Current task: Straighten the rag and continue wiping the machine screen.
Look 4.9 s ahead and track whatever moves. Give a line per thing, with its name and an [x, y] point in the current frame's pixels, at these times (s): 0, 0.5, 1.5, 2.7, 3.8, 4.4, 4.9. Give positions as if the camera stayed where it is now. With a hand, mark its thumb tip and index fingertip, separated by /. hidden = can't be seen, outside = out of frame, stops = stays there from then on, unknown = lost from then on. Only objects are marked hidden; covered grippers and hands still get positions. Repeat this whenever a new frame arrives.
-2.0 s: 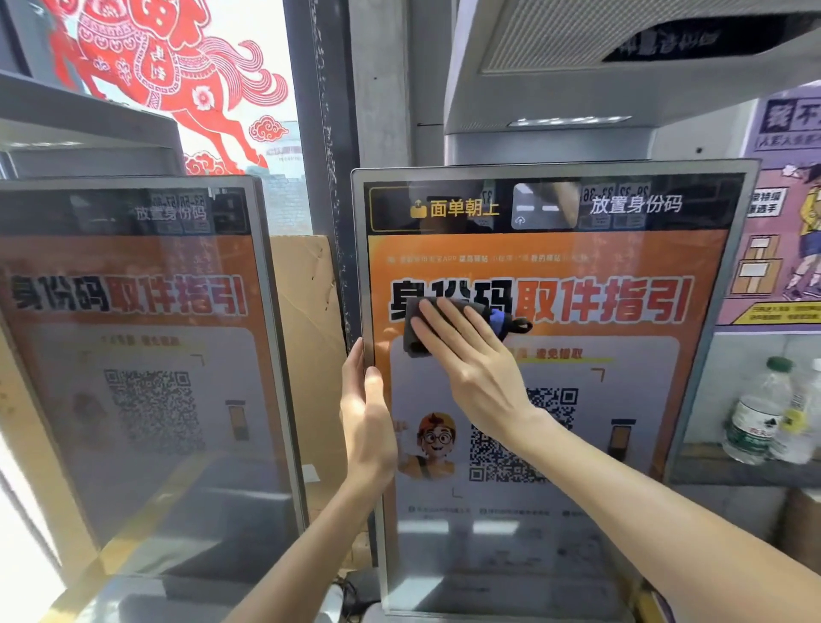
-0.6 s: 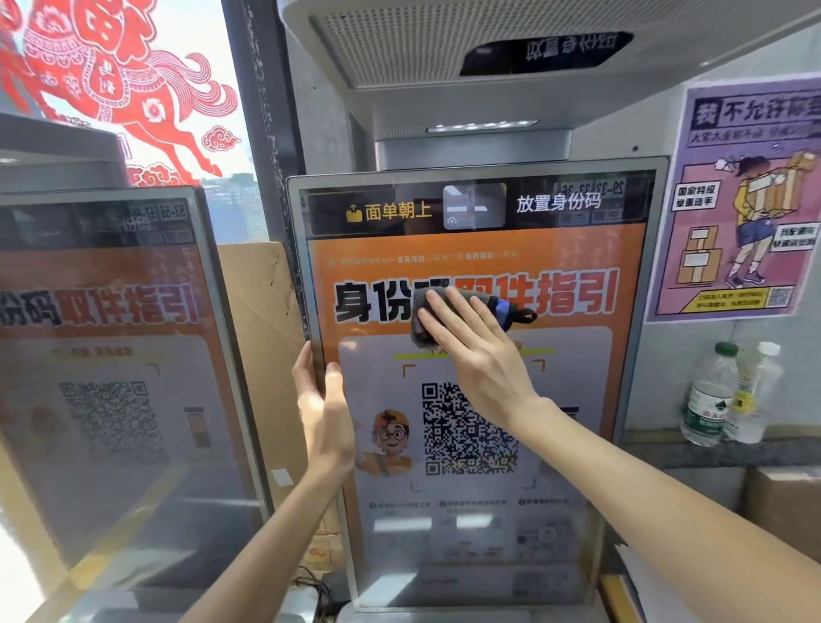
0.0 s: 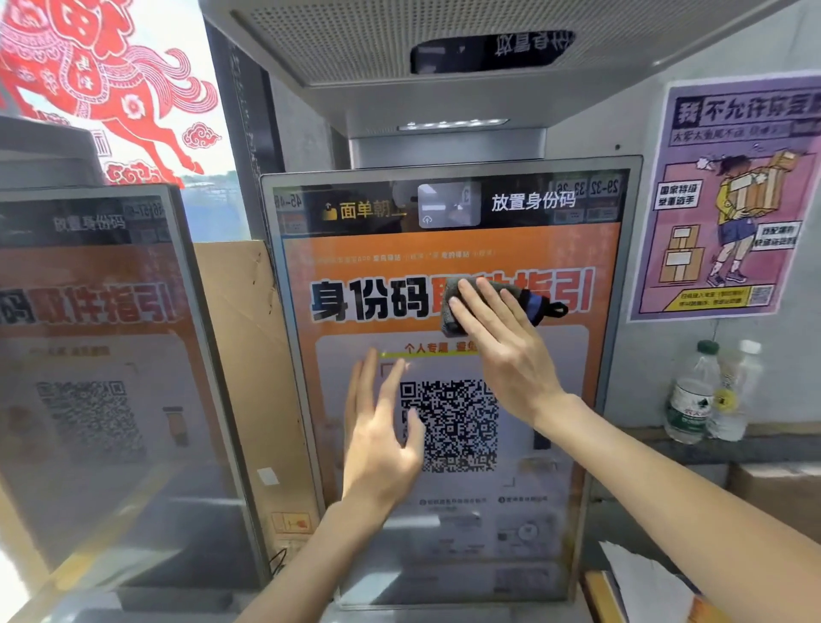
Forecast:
dark gray rag with blue band: [495, 311] [523, 338] [552, 380] [599, 343] [569, 407] [522, 405] [483, 434]
left hand: [415, 409]/[404, 356] [432, 419]/[414, 360] [483, 438]/[477, 378] [489, 434]/[476, 381] [470, 449]/[468, 395] [411, 453]/[401, 403] [401, 457]/[396, 406]
right hand: [496, 327]/[466, 293] [526, 353]/[491, 325] [551, 400]/[521, 371] [592, 359]/[569, 332] [572, 414]/[538, 393] [524, 411]/[490, 390] [488, 443]/[451, 424]

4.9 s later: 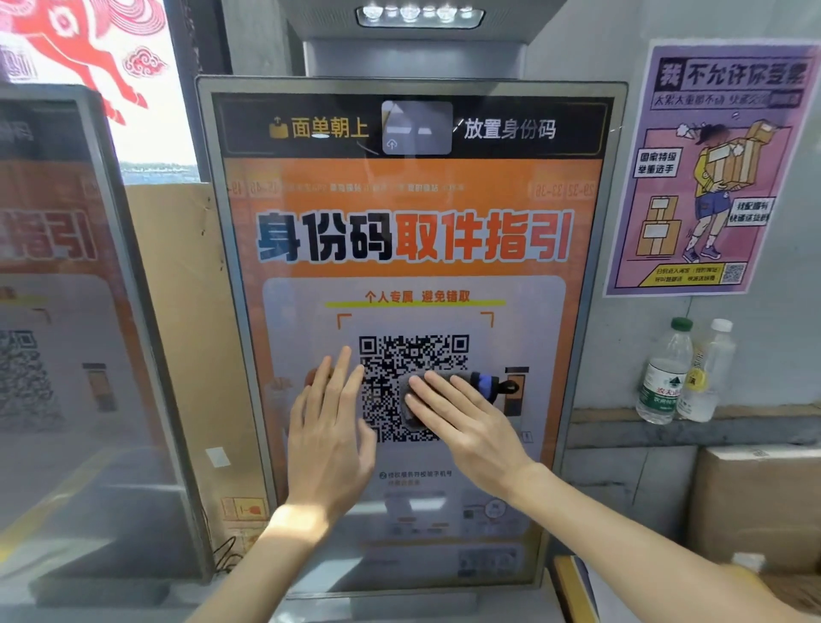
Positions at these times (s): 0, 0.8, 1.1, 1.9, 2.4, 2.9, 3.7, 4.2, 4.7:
dark gray rag with blue band: [450, 397] [398, 363] [365, 375] [327, 410] [307, 392] [294, 340] [296, 440] [342, 395] [380, 411]
left hand: [359, 422]/[355, 365] [293, 403]/[241, 364] [248, 390]/[239, 361] [223, 380]/[256, 368] [223, 384]/[256, 371] [211, 390]/[254, 376] [226, 440]/[258, 427] [283, 468]/[259, 431] [322, 482]/[294, 432]
right hand: [455, 407]/[416, 386] [403, 372]/[366, 349] [372, 387]/[336, 365] [332, 430]/[294, 405] [306, 411]/[276, 381] [292, 359]/[261, 324] [305, 460]/[266, 434] [339, 409]/[312, 381] [376, 422]/[350, 400]

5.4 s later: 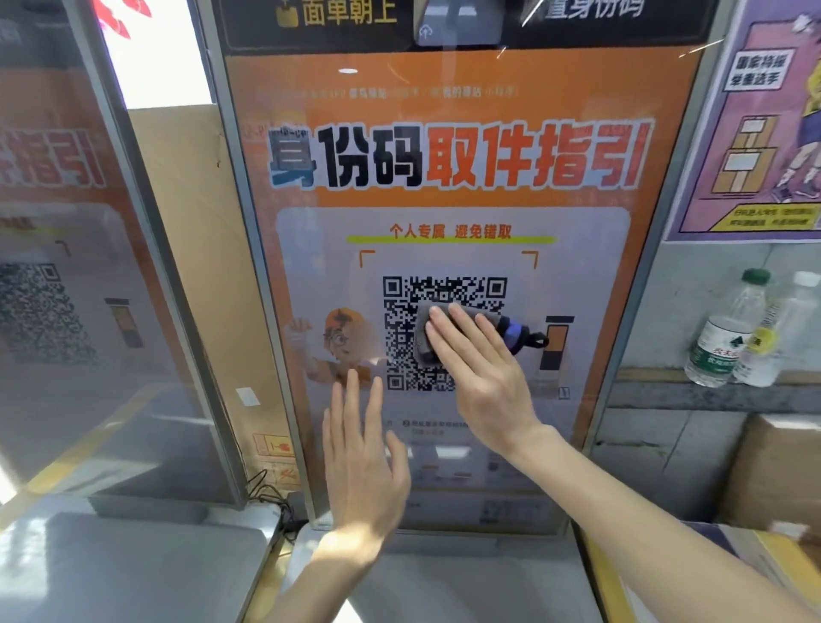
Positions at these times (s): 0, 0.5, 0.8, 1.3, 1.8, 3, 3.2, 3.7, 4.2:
dark gray rag with blue band: [470, 333] [493, 395] [492, 365] [559, 344] [559, 404] [580, 426] [584, 436] [584, 412] [572, 433]
left hand: [389, 436]/[372, 379] [412, 438]/[396, 383] [433, 436]/[408, 380] [477, 451]/[467, 390] [478, 453]/[473, 396] [518, 468]/[512, 401] [509, 500]/[504, 429] [497, 508]/[492, 439] [482, 520]/[478, 452]
right hand: [467, 346]/[440, 316] [492, 404]/[460, 378] [488, 375]/[461, 349] [547, 353]/[527, 323] [552, 414]/[521, 392] [571, 443]/[553, 416] [580, 451]/[559, 425] [573, 425]/[559, 401] [569, 440]/[542, 419]

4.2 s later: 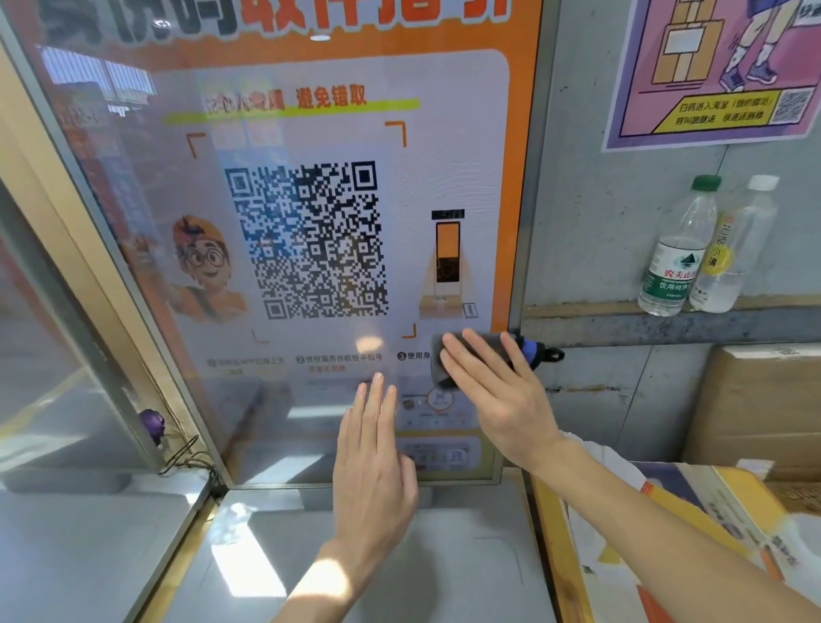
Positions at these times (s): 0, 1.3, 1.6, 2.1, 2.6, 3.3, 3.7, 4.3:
dark gray rag with blue band: [486, 358] [425, 358] [411, 405] [369, 332] [355, 393] [333, 377] [292, 404] [264, 405]
left hand: [394, 463]/[387, 389] [352, 464]/[352, 392] [337, 466]/[338, 393] [278, 448]/[273, 387] [272, 447]/[266, 389] [214, 437]/[189, 387] [157, 408]/[192, 381] [153, 407]/[195, 389]
right hand: [484, 367]/[452, 344] [420, 368]/[390, 340] [407, 413]/[376, 395] [363, 340]/[336, 314] [353, 397]/[319, 378] [332, 381]/[302, 361] [301, 411]/[259, 396] [269, 416]/[226, 399]

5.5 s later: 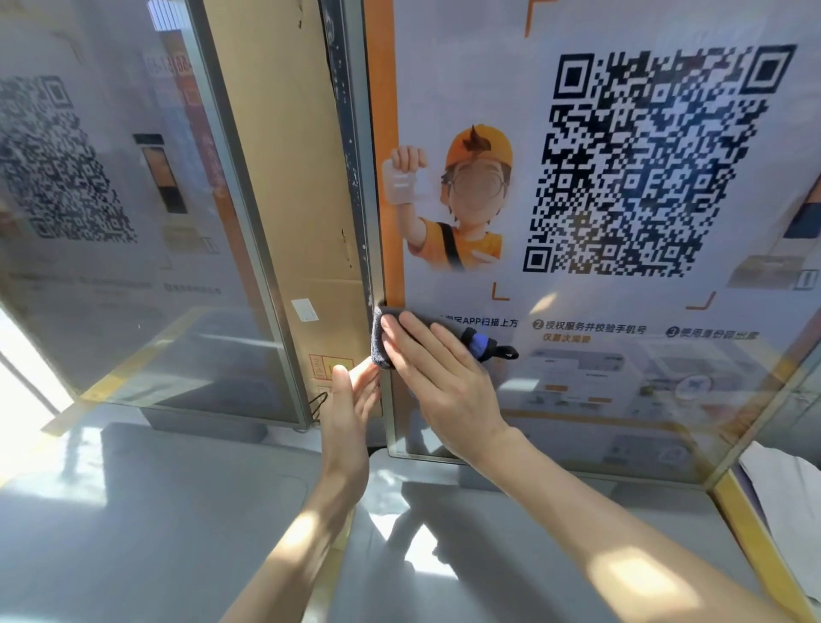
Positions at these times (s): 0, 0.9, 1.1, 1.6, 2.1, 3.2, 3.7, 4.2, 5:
dark gray rag with blue band: [431, 340] [459, 441] [491, 388] [518, 386] [524, 450] [579, 444] [622, 424] [678, 398] [679, 451]
left hand: [339, 366]/[376, 358] [355, 422]/[392, 407] [383, 453]/[398, 436] [409, 465]/[438, 466] [441, 474]/[475, 478] [496, 477]/[537, 485] [505, 474]/[541, 484] [532, 474]/[567, 486] [564, 481]/[600, 490]
right hand: [423, 348]/[394, 325] [461, 458]/[426, 434] [493, 393]/[455, 370] [509, 392]/[483, 366] [517, 459]/[494, 438] [569, 449]/[545, 429] [616, 428]/[586, 406] [661, 403]/[647, 373] [666, 461]/[649, 438]

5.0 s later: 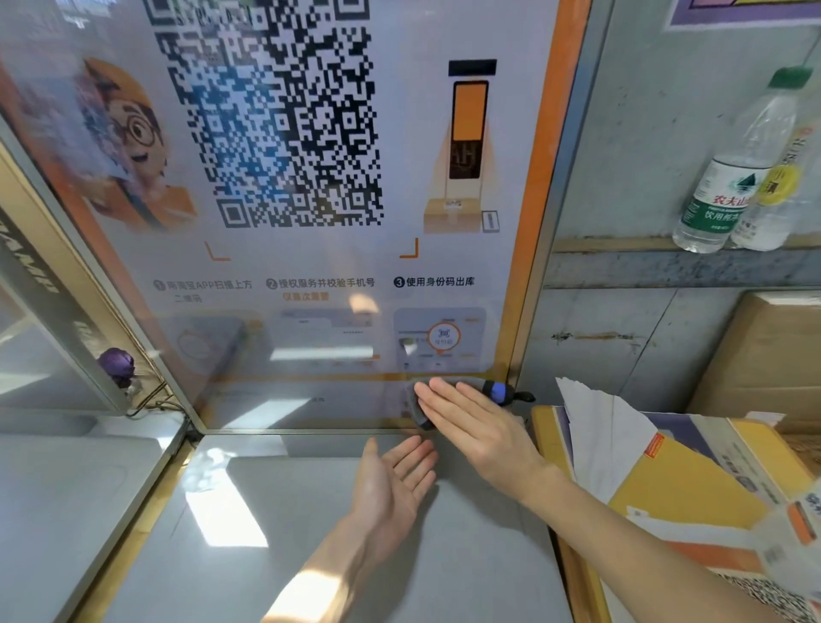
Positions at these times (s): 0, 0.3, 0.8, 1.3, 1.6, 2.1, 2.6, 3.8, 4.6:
dark gray rag with blue band: [462, 399] [519, 382] [502, 426] [497, 433] [489, 419] [454, 428] [433, 414] [368, 411] [328, 440]
left hand: [376, 439]/[420, 445] [386, 439]/[436, 443] [385, 438]/[437, 443] [370, 439]/[425, 443] [346, 442]/[399, 442] [300, 450]/[348, 445] [291, 448]/[339, 443] [239, 444]/[267, 431] [199, 444]/[241, 426]
right hand: [457, 410]/[428, 389] [520, 386]/[485, 366] [497, 434]/[472, 419] [499, 446]/[468, 428] [490, 426]/[454, 413] [470, 440]/[424, 424] [437, 422]/[398, 408] [373, 414]/[334, 398] [333, 451]/[298, 439]

